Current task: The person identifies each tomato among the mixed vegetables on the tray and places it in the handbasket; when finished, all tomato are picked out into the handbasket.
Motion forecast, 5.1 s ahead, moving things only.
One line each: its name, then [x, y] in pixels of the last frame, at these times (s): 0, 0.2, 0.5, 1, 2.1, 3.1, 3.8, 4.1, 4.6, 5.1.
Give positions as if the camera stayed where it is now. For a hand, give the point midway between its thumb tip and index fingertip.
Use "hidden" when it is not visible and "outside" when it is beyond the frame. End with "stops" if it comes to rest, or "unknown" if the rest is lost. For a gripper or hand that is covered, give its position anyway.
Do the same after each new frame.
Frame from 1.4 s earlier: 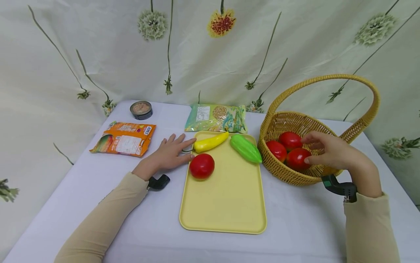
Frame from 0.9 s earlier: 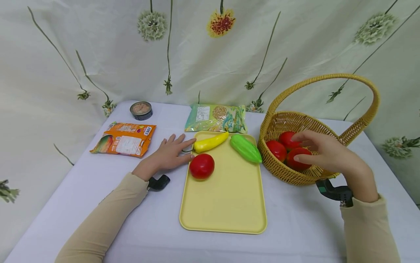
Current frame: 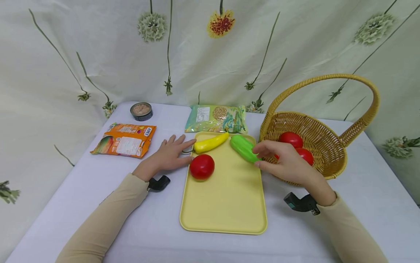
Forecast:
red tomato: [202, 167] [202, 167] [205, 168] [206, 169] [208, 169] [222, 158] [228, 161] [236, 163] [267, 160] [295, 150]
right hand: [245, 159] [230, 167] [218, 173] [211, 177] [201, 167] [213, 158] [220, 160] [229, 161] [255, 159] [285, 148]

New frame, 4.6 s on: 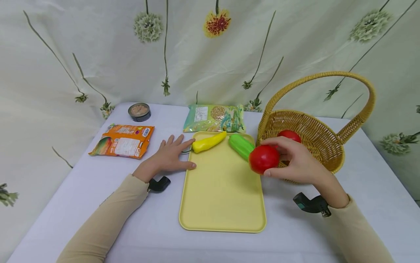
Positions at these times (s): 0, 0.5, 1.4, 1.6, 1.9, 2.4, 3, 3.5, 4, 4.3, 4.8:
red tomato: [264, 159] [293, 148] [316, 142] [317, 143] [317, 142] [314, 142] [313, 143] [313, 143] [312, 145] [312, 148] [312, 149]
right hand: [253, 158] [283, 146] [305, 137] [306, 137] [306, 136] stops

